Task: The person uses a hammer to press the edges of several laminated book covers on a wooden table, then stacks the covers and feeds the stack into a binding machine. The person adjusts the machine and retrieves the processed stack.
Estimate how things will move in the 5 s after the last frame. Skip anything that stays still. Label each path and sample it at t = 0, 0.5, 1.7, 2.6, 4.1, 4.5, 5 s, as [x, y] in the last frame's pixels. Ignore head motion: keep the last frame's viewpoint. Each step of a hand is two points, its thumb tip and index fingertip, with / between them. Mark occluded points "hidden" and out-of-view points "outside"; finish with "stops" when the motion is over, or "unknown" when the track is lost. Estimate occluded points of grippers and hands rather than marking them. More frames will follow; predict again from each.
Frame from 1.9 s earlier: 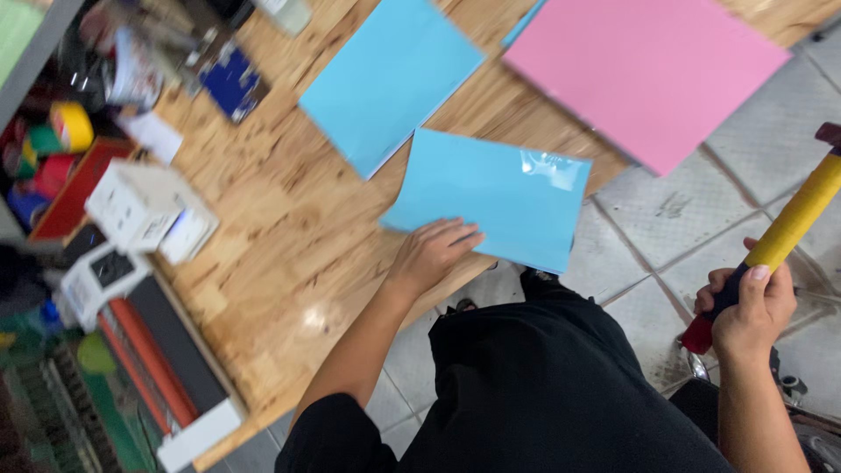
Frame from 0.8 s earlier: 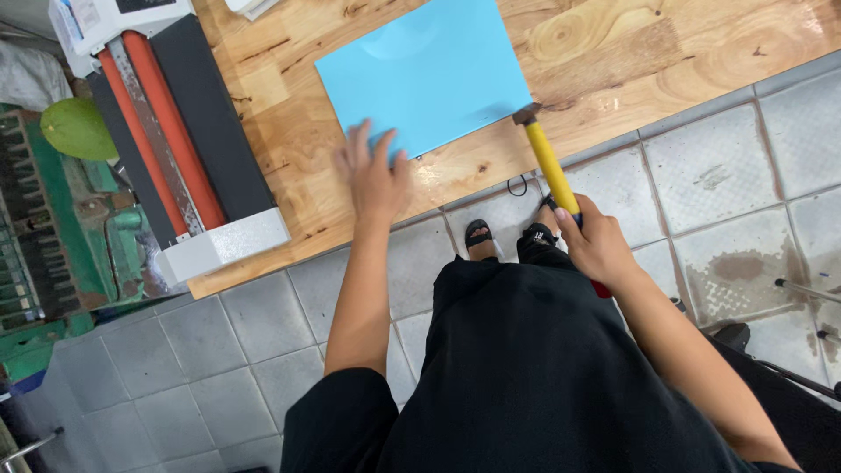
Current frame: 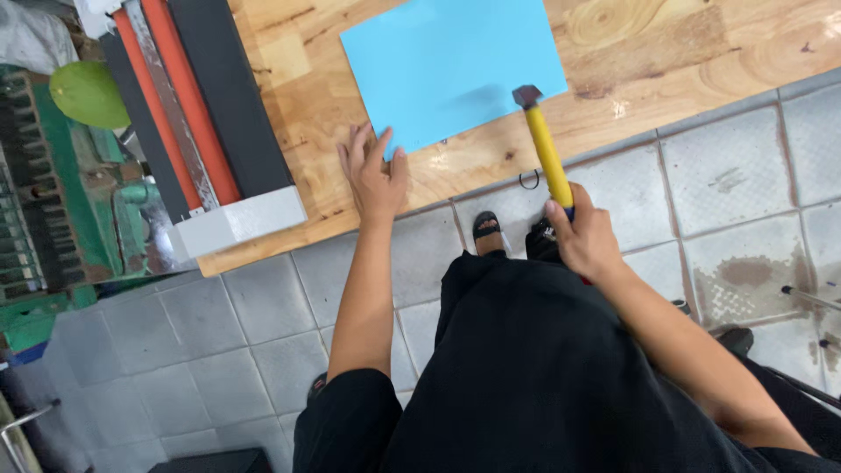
hammer with yellow handle: [555, 175] [544, 191] [546, 198] [662, 323] [710, 276] [690, 278] [642, 275]
blue laminated booklet: [453, 68] [469, 69] [475, 64] [431, 83] outside stops
pink laminated booklet: [811, 8] [811, 8] [811, 8] [811, 8] [727, 42] [667, 119] [497, 110]
left hand: [405, 147]/[393, 126] [420, 164]/[408, 146] [445, 162]/[449, 142] [412, 125]/[420, 111] [739, 93]/[770, 90] [624, 142]/[628, 149] [378, 62]/[387, 42]
right hand: [548, 198]/[558, 182] [540, 213]/[548, 203] [546, 221]/[545, 220] [631, 315]/[639, 323] [690, 270]/[681, 277] [669, 274]/[664, 284] [622, 277]/[623, 281]

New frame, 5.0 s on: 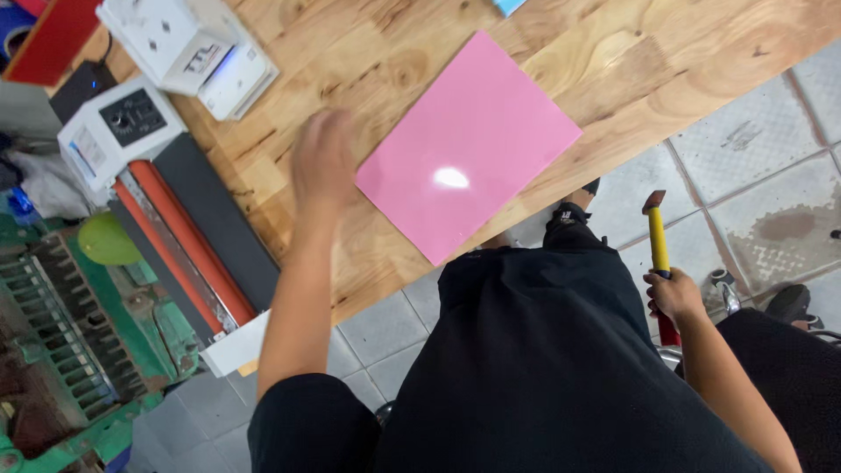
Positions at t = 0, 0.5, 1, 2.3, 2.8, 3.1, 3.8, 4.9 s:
hammer with yellow handle: [661, 263] [652, 230] [601, 213] [587, 213] [573, 219] [547, 221] [571, 213] [575, 208]
pink laminated booklet: [469, 147] [458, 133] [454, 113] stops
left hand: [347, 133]/[351, 113] [446, 230]/[419, 184] [424, 213]/[396, 177] [421, 203]/[398, 172] [418, 201]/[395, 170] [419, 202]/[393, 171] stops
right hand: [640, 270]/[643, 272] [649, 250]/[635, 248] [606, 222]/[594, 237] [579, 241]/[600, 217] [570, 248]/[591, 212] [556, 254]/[569, 212] [573, 243]/[568, 236] [582, 227]/[569, 235]

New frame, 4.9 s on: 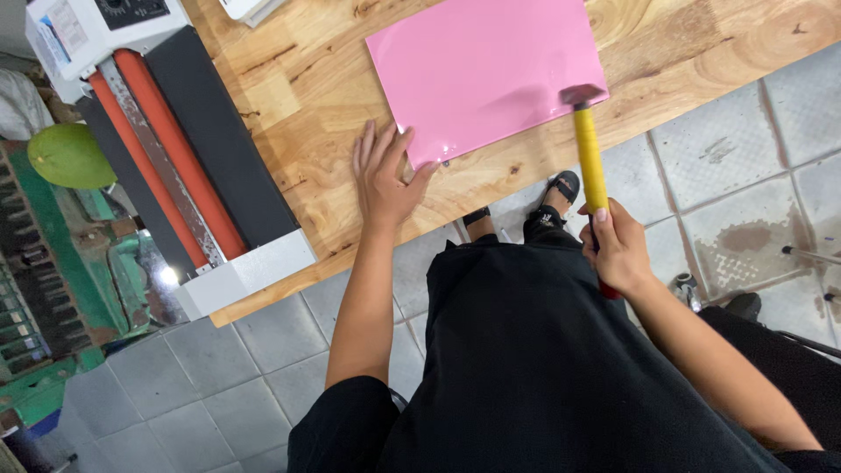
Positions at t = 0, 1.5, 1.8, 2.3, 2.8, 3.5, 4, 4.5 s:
hammer with yellow handle: [594, 184] [532, 204] [526, 208] [521, 214] [511, 216] [516, 212] [611, 218] [647, 320]
left hand: [438, 164]/[412, 131] [446, 164]/[426, 129] [447, 163]/[427, 129] [442, 165]/[427, 128] [437, 169]/[422, 135] [435, 166]/[419, 131] [490, 165]/[494, 121] [458, 142]/[461, 113]
right hand: [601, 202]/[583, 212] [537, 217]/[535, 238] [532, 220]/[533, 240] [529, 234]/[542, 215] [516, 231]/[528, 226] [529, 228]/[525, 243] [600, 253]/[597, 246] [627, 316]/[630, 329]

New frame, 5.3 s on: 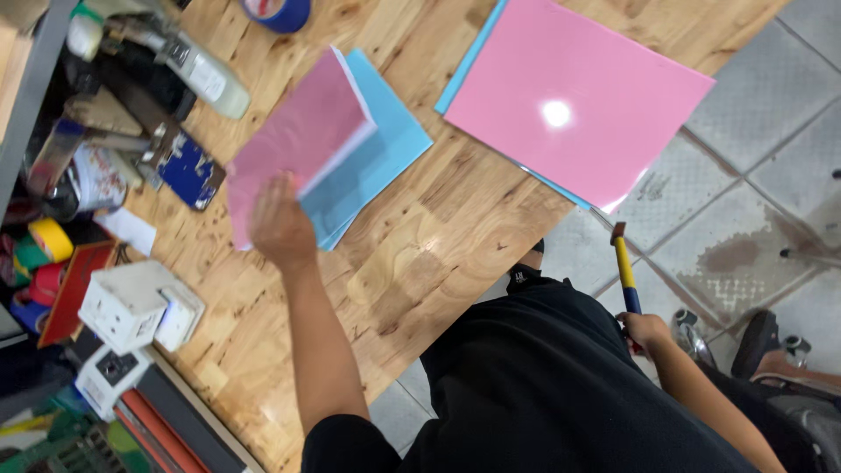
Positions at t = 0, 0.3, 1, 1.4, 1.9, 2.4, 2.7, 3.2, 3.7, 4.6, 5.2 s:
hammer with yellow handle: [628, 282] [628, 293] [638, 353] [612, 332] [576, 356] [494, 346] [487, 357] [480, 363] [476, 368] [471, 371] [460, 367]
pink laminated booklet: [300, 145] [347, 158] [337, 163] [337, 163] hidden hidden hidden hidden hidden hidden hidden
pink laminated booklet: [576, 100] [576, 100] [576, 122] [486, 253] [337, 325] [330, 324] [335, 325] stops
left hand: [289, 189]/[291, 174] [394, 215]/[389, 191] [604, 196]/[608, 186] [460, 314]/[469, 306] [303, 371]/[296, 351] [352, 373]/[337, 360] stops
right hand: [606, 306]/[614, 328] [608, 309]/[616, 332] [613, 370]/[613, 383] [590, 348]/[590, 358] [544, 378]/[548, 370] [499, 376]/[502, 380] [498, 381]/[500, 392] [480, 399]/[501, 400] [475, 400]/[499, 404] [482, 408]/[499, 389] [467, 401]/[487, 387]

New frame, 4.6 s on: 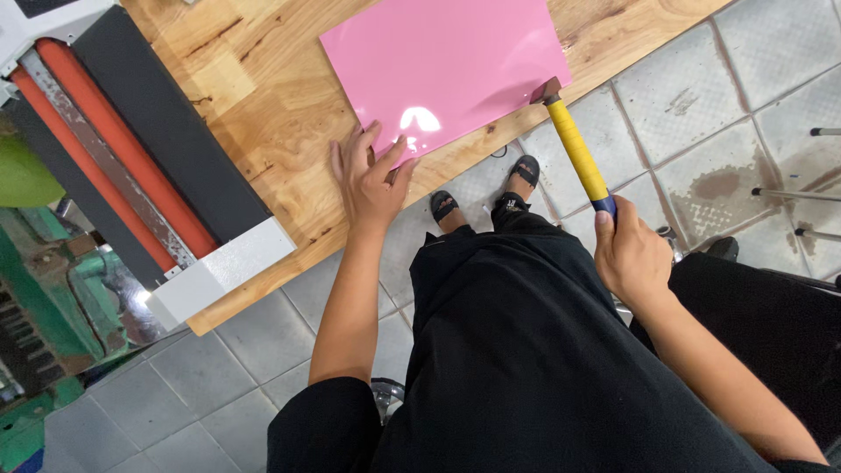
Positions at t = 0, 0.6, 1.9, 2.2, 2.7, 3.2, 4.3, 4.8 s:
hammer with yellow handle: [587, 173] [551, 184] [562, 175] [512, 192] [488, 206] [478, 208] [461, 213] [465, 213]
pink laminated booklet: [447, 68] [444, 69] [445, 68] [445, 62] [453, 75] [462, 88] stops
left hand: [416, 163]/[405, 141] [413, 164]/[403, 141] [391, 163]/[379, 143] [399, 163]/[382, 142] [400, 166]/[384, 145] [403, 164]/[386, 142] [404, 168]/[386, 136] [397, 161]/[384, 139]
right hand: [596, 214]/[614, 198] [555, 219]/[576, 210] [571, 205]/[560, 223] [535, 210]/[527, 241] [496, 232]/[492, 233] [482, 245]/[498, 218] [484, 257]/[485, 207] [480, 256]/[491, 210]

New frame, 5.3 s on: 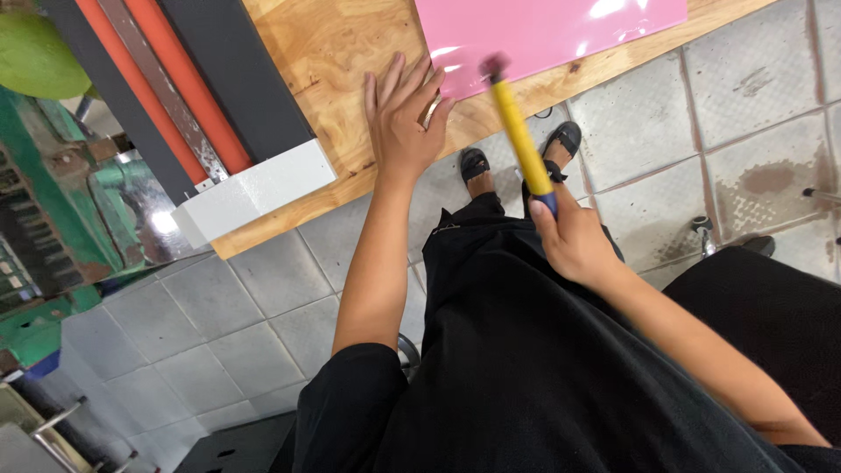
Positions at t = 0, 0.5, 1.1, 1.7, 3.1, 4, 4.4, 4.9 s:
hammer with yellow handle: [530, 160] [528, 168] [694, 187] [712, 214] [781, 210] [738, 196] [697, 146] [669, 128]
pink laminated booklet: [545, 21] [544, 12] outside outside outside outside hidden hidden
left hand: [451, 99]/[442, 72] [451, 100]/[442, 73] [518, 91]/[539, 52] [506, 60]/[517, 41] outside [477, 55]/[508, 45] [466, 92]/[452, 47] [479, 111]/[468, 68]
right hand: [535, 205]/[539, 201] [534, 206]/[545, 215] [662, 201]/[673, 199] [689, 219]/[682, 239] [767, 221]/[757, 235] [702, 203]/[707, 212] [683, 160]/[674, 165] [658, 156]/[681, 130]

